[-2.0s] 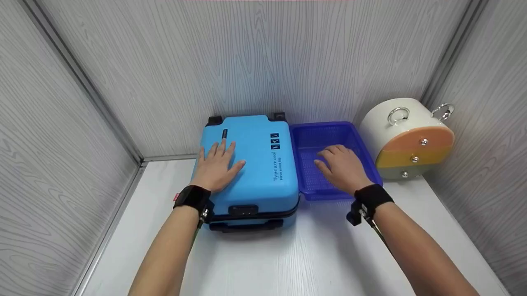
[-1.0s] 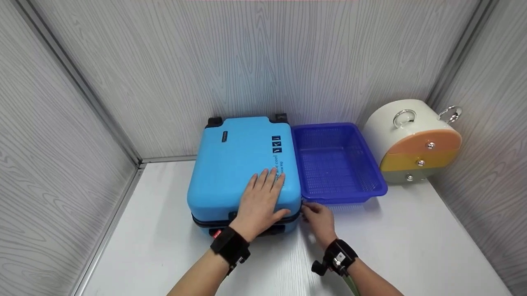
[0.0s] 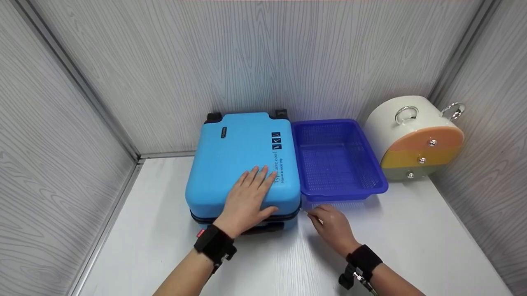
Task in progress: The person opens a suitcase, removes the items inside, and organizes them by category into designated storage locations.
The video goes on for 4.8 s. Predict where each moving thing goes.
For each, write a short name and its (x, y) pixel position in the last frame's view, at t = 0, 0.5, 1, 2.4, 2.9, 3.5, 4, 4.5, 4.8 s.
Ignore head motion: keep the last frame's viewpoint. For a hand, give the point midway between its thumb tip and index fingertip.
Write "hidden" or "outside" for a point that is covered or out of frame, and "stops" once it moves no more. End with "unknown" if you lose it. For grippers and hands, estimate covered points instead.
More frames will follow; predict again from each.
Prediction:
left hand: (272, 186) (221, 185) (220, 185) (223, 205) (260, 225) (260, 223) (244, 225) (210, 226) (191, 224)
right hand: (305, 211) (301, 211) (274, 224) (264, 188) stops

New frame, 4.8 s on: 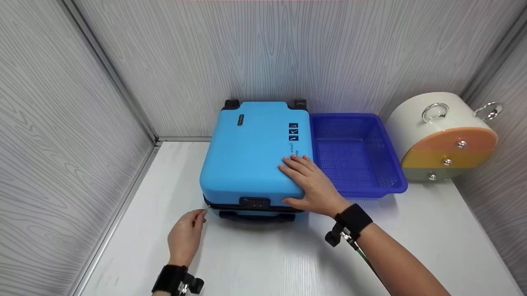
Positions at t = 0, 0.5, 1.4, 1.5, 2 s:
left hand: (204, 209) (195, 187) (232, 170) (232, 173) (231, 184)

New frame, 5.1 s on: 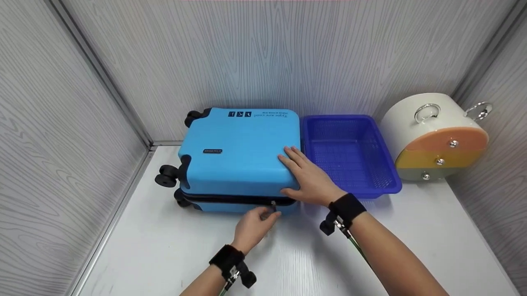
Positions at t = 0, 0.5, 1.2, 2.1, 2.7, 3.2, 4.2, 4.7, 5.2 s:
left hand: (275, 210) (271, 209) (247, 205) (202, 203) (175, 193) (147, 181) unknown

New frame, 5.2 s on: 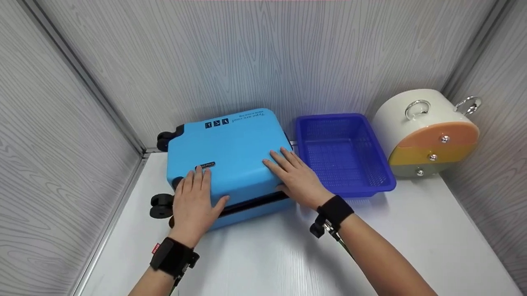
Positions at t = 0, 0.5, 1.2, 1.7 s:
left hand: (215, 179) (220, 184) (180, 172) (188, 174)
right hand: (267, 170) (272, 160) (275, 155) (281, 148)

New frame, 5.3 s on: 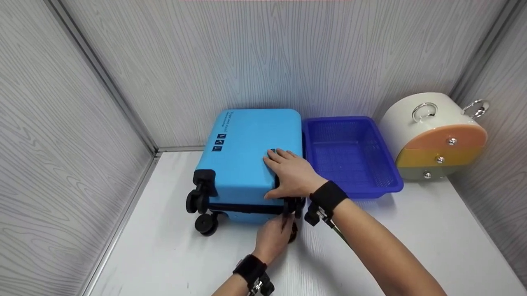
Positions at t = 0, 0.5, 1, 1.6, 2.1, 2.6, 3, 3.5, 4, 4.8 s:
left hand: (289, 216) (272, 219) (234, 222) (205, 216) (193, 213) (188, 194) (193, 185) (190, 162) (235, 175) (233, 175)

